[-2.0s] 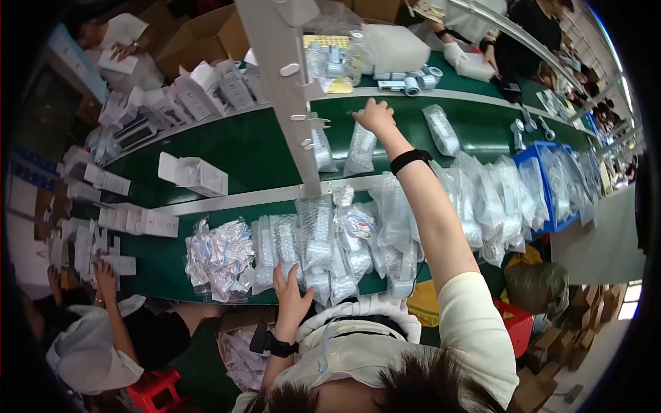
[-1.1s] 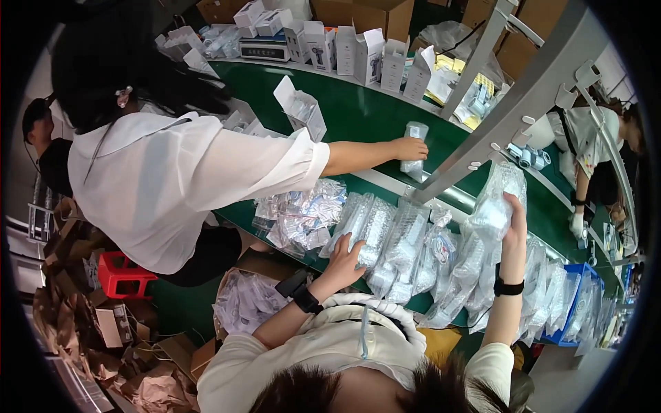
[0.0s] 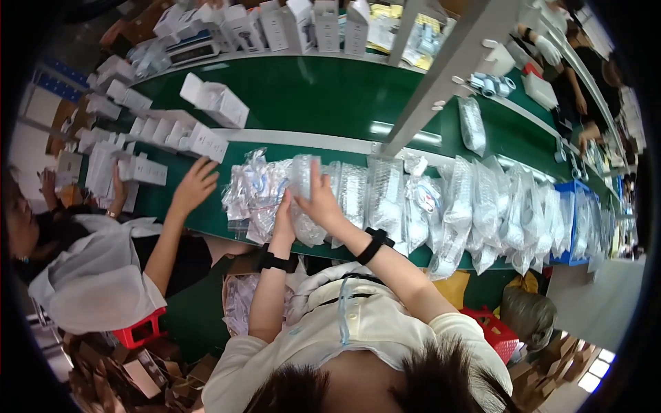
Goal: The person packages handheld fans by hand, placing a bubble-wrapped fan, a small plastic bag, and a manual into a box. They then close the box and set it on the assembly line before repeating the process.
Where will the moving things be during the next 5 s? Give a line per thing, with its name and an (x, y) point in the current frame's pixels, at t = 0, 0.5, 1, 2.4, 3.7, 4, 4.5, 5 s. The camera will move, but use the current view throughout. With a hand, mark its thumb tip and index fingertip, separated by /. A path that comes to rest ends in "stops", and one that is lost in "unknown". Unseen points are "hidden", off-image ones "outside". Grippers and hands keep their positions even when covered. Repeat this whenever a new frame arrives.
bubble-wrapped fan: (307, 198) (322, 197) (339, 196) (333, 194) (333, 194) (333, 194) (333, 194) hidden
bubble-wrapped fan: (472, 124) (472, 124) (472, 124) (418, 104) (430, 204) (392, 209) (400, 215) (388, 221)
left hand: (289, 190)/(296, 181) (318, 203)/(315, 182) (338, 199)/(332, 180) (332, 207)/(316, 190) (374, 244)/(366, 195) (380, 249)/(377, 203) (383, 249)/(381, 218) (333, 245)/(328, 234)
right hand: (297, 200)/(315, 166) (436, 249)/(445, 233) (417, 204)/(416, 185) (439, 130)/(439, 130) (443, 207)/(436, 155) (431, 192)/(433, 154) (415, 204)/(394, 186) (402, 189)/(392, 185)

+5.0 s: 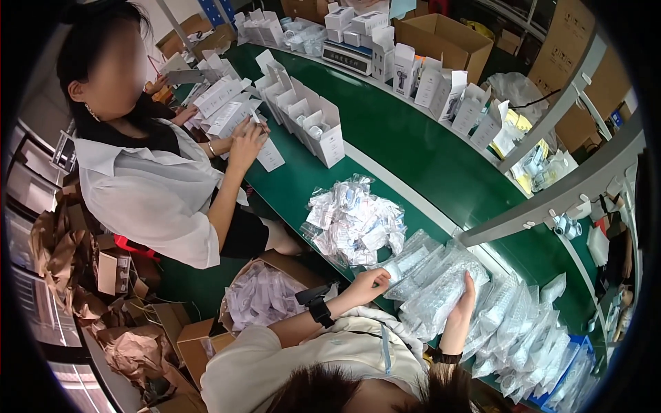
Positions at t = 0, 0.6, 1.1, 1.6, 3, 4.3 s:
bubble-wrapped fan: (442, 294) (437, 285) (438, 283) (436, 284) (493, 303) (520, 248)
white fan box: hidden hidden hidden hidden (477, 282) (439, 237)
left hand: (388, 288)/(388, 278) (387, 282)/(390, 281) (390, 280)/(393, 280) (381, 267)/(382, 263) (453, 333)/(462, 320) (440, 275)/(438, 223)
right hand: (467, 275)/(460, 268) (461, 269)/(453, 264) (461, 271)/(454, 265) (462, 270)/(454, 265) (502, 289)/(500, 281) (506, 236)/(544, 250)

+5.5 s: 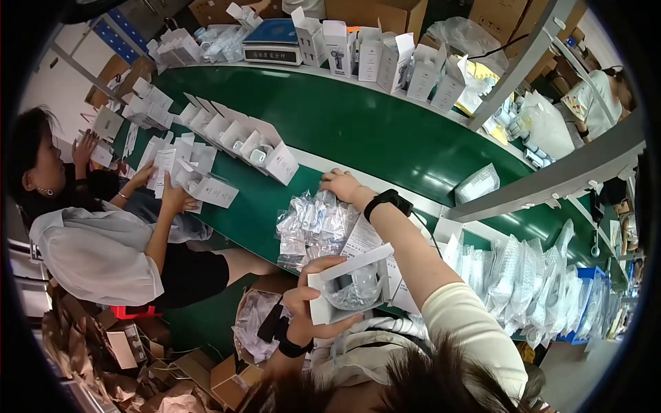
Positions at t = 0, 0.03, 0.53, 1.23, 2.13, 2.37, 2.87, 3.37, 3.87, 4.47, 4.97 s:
bubble-wrapped fan: (353, 289) (351, 282) (383, 241) (393, 254) hidden hidden hidden hidden hidden hidden hidden
white fan box: (349, 291) (347, 283) (384, 247) (395, 262) (532, 178) (528, 185) stops
small plastic bag with manual: (328, 203) (329, 199) (455, 203) hidden hidden hidden hidden hidden hidden hidden hidden
bubble-wrapped fan: (563, 240) (563, 240) (563, 240) (563, 240) (563, 240) (563, 240) (527, 221) (544, 205) (530, 275) (514, 272) (476, 316)
white fan box: hidden hidden hidden hidden (490, 286) (490, 286) (490, 286) (490, 286) (483, 296) (476, 331) (496, 322)
left hand: (362, 307)/(319, 289) (359, 302)/(316, 283) (383, 255)/(378, 232) (372, 239)/(372, 239) (474, 242)/(487, 250) (435, 298)/(475, 278) (430, 344)/(436, 334) (453, 264)/(442, 237) (470, 292)/(460, 267) (463, 322)/(446, 290) (465, 334)/(457, 311)
right hand: (333, 190)/(319, 186) (335, 189)/(322, 186) (478, 225)/(476, 213) (403, 282)/(410, 247) (505, 184)/(528, 182) (532, 203)/(537, 192) (526, 210)/(539, 208) (553, 196)/(551, 192) (545, 275)/(542, 255) (528, 274)/(540, 253) (496, 314)/(500, 296)

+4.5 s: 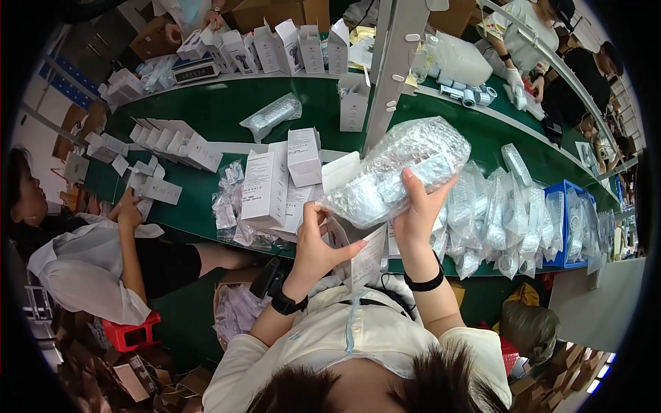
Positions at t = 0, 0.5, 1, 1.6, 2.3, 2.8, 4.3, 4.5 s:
bubble-wrapped fan: (398, 173) (366, 229) (324, 292) (296, 285) (238, 299) (279, 253) (372, 234) (373, 231)
white fan box: (356, 237) (366, 218) (309, 285) (273, 284) (200, 291) (234, 252) (385, 228) (386, 227)
white fan box: (304, 156) (304, 156) (309, 154) (311, 186) (312, 148) stops
small plastic bag with manual: hidden hidden hidden hidden (234, 184) (332, 147) (393, 238) (422, 225)
left hand: (365, 243)/(332, 211) (377, 259)/(344, 227) (343, 318)/(303, 290) (321, 312)/(282, 286) (273, 317)/(233, 301) (313, 274)/(276, 239) (358, 229)/(354, 226) (361, 226)/(357, 221)
right hand: (414, 171)/(436, 152) (390, 222)/(386, 200) (314, 173)/(301, 147) (301, 196)/(295, 162) (241, 190)/(241, 185) (367, 125)/(347, 111) (407, 240)/(392, 231) (424, 224)/(420, 208)

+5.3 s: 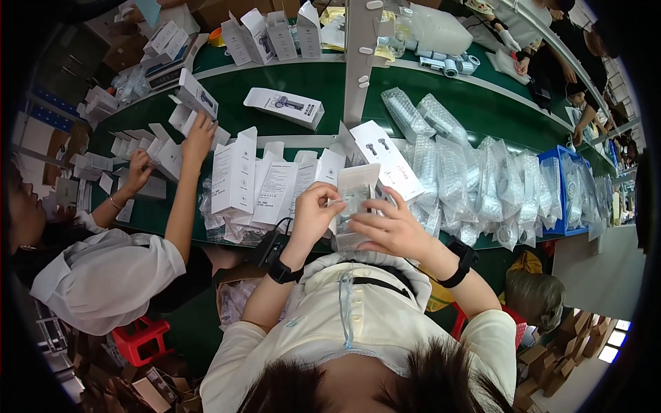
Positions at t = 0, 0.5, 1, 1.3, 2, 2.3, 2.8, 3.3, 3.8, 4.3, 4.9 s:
bubble-wrapped fan: (354, 209) (506, 153) hidden hidden hidden hidden hidden hidden hidden hidden hidden
white fan box: (357, 209) (441, 135) (422, 35) (405, 61) stops
white fan box: (384, 160) (384, 160) (384, 160) (384, 160) (358, 204) (385, 216) (401, 210) (398, 226) (395, 204) (368, 242) (300, 300)
bubble-wrapped fan: hidden hidden hidden hidden (457, 176) (457, 176) (452, 170) (460, 176) (403, 206) (370, 242) (302, 302)
left hand: (342, 208)/(338, 205) (275, 220)/(267, 194) (244, 248)/(236, 243) (258, 236)/(251, 229) (360, 210)/(320, 171) (380, 234)/(348, 169) (401, 252)/(391, 206) (405, 235)/(377, 198) (406, 245)/(370, 211) (374, 263)/(346, 237) (292, 307)/(285, 301)
right hand: (367, 248)/(357, 220) (483, 196)/(529, 120) (422, 60)/(460, 48) (418, 98)/(429, 87) (392, 240)/(411, 187) (449, 167)/(461, 157) (448, 156)/(463, 133) (447, 179)/(485, 159) (470, 213)/(472, 180) (443, 183)/(439, 165) (327, 301)/(304, 263)

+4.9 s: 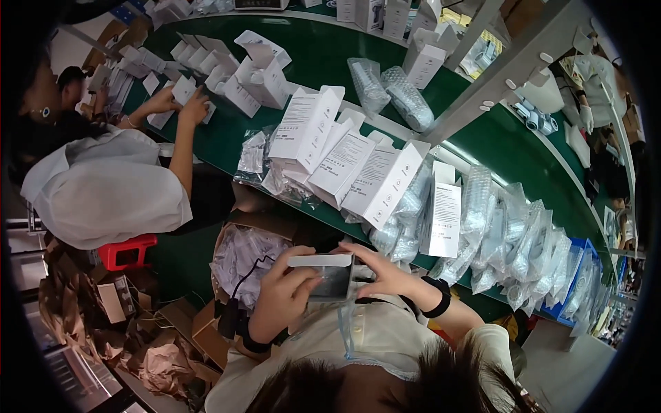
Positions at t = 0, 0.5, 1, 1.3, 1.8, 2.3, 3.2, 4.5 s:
white fan box: (324, 277) (244, 267) (243, 261) (248, 255) (382, 227) (421, 220) (418, 211) (475, 109)
bubble-wrapped fan: (328, 281) (249, 270) (245, 263) (248, 258) (382, 236) (402, 229) (426, 221) hidden
small plastic bag with manual: hidden (283, 142) (282, 138) (261, 150) (477, 181) (428, 228) (426, 219) (475, 99)
left hand: (319, 283)/(315, 275) (237, 270)/(234, 270) (239, 262)/(235, 263) (242, 255)/(237, 255) (372, 217)/(366, 209) (426, 205)/(422, 200) (418, 203)/(416, 200) (441, 207)/(432, 172)
right hand: (350, 287)/(343, 243) (279, 182)/(282, 175) (273, 168)/(271, 161) (263, 144)/(260, 136) (485, 198)/(498, 165) (446, 228)/(448, 217) (425, 255)/(432, 231) (461, 185)/(475, 171)

